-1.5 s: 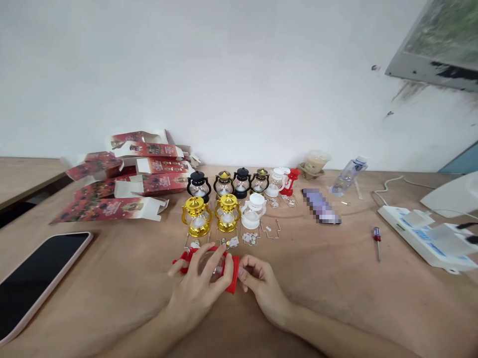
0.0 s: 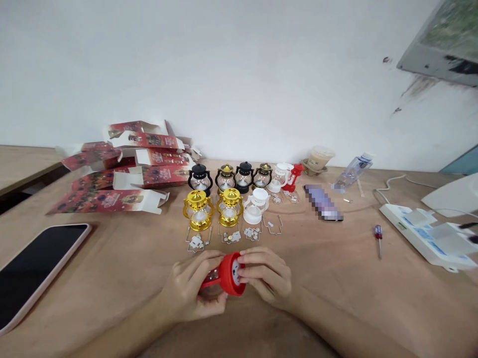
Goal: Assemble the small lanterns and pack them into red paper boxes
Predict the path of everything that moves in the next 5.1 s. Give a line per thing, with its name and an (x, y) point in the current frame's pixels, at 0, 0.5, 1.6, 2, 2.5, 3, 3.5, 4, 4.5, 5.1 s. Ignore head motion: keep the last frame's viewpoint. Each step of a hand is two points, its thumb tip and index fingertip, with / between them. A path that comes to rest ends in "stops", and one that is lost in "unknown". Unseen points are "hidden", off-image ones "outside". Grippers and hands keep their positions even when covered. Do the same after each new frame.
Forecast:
left hand: (221, 282)/(224, 264) (222, 284)/(226, 266) (221, 285)/(224, 267) (219, 288)/(223, 270) (221, 287)/(224, 271) (219, 287)/(224, 272) (220, 289)/(224, 274) (225, 288)/(226, 270) (220, 279)/(220, 263) (221, 279)/(220, 265)
right hand: (247, 276)/(239, 278) (246, 282)/(239, 277) (244, 281)/(236, 267) (246, 286)/(239, 279) (247, 281)/(240, 282) (242, 283)/(233, 268) (248, 281)/(235, 266) (250, 276)/(235, 263) (276, 222)/(269, 221) (278, 225)/(268, 221)

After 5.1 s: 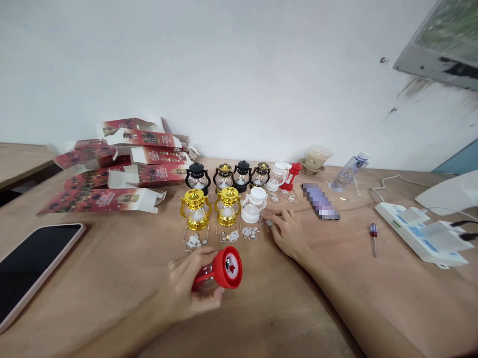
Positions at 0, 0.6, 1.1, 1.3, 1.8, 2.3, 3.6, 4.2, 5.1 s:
red mini lantern: (217, 271) (220, 273) (221, 277) stops
left hand: (218, 278)/(218, 265) (220, 282)/(221, 263) (220, 284)/(225, 266) (219, 284)/(225, 266) stops
right hand: (276, 224)/(266, 220) (254, 258)/(248, 256) (243, 272)/(240, 269) (243, 272)/(240, 269) (242, 279)/(237, 274) stops

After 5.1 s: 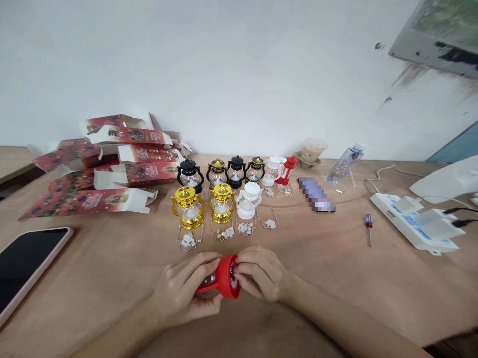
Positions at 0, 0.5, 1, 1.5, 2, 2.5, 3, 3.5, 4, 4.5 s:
red mini lantern: (217, 277) (217, 278) (217, 280) (217, 281) (217, 280) (218, 282) (217, 280) (218, 279) (246, 244) (264, 217)
left hand: (215, 285)/(220, 268) (215, 284)/(221, 267) (215, 287)/(220, 268) (213, 288)/(222, 270) (213, 286)/(222, 270) (213, 289)/(222, 271) (214, 286)/(222, 269) (216, 284)/(220, 268) (242, 254)/(243, 242) (270, 226)/(260, 217)
right hand: (239, 276)/(235, 274) (238, 278)/(236, 275) (239, 280)/(235, 276) (238, 283)/(236, 278) (239, 282)/(236, 277) (239, 283)/(236, 278) (238, 280)/(235, 277) (240, 278)/(234, 274) (263, 232)/(256, 228) (273, 220)/(275, 218)

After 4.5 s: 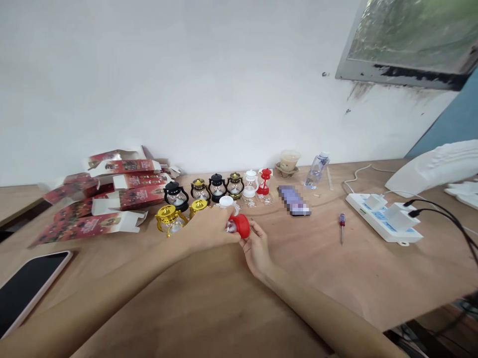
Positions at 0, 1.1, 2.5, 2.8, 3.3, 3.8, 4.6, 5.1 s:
red mini lantern: (233, 226) (228, 199) (204, 267) (241, 217) (249, 203) (247, 204) (254, 180) (227, 216)
left hand: (237, 233)/(230, 226) (233, 212)/(229, 192) (207, 273)/(209, 258) (246, 225)/(238, 216) (258, 214)/(253, 204) (261, 210)/(256, 201) (263, 190)/(255, 183) unknown
right hand: (241, 228)/(245, 226) (253, 220)/(246, 215) (220, 257)/(216, 258) (250, 217)/(248, 216) (257, 213)/(258, 216) (253, 217)/(255, 219) (260, 210)/(253, 212) (260, 218)/(260, 220)

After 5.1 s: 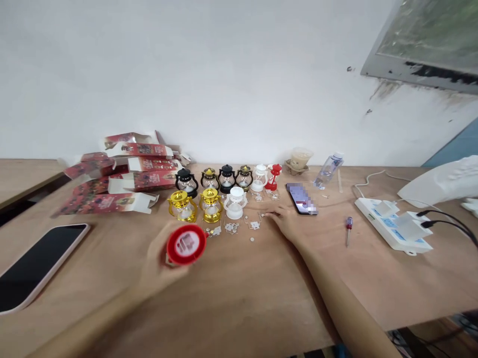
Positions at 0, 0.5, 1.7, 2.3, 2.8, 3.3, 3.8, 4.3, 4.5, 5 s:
red mini lantern: (237, 206) (195, 254) (194, 254) (193, 253) (193, 255) (195, 257) (193, 254) (193, 259) (192, 257) (190, 261)

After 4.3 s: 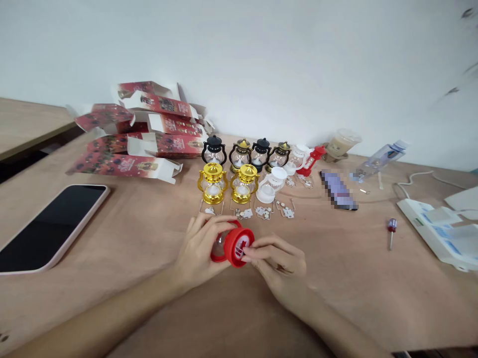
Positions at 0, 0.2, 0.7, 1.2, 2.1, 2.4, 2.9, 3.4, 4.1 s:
left hand: (240, 249)/(234, 231) (238, 245)/(232, 228) (236, 250)/(232, 230) (237, 255)/(231, 232) (235, 260)/(230, 238) (235, 259)/(238, 238) (240, 260)/(238, 231) (237, 256)/(238, 232) (236, 254)/(239, 232)
right hand: (250, 252)/(242, 259) (254, 252)/(240, 258) (251, 261)/(243, 263) (249, 266)/(239, 268) (245, 277)/(238, 275) (247, 275)/(239, 275) (246, 268)/(239, 271) (246, 273)/(238, 271) (245, 269)/(239, 267)

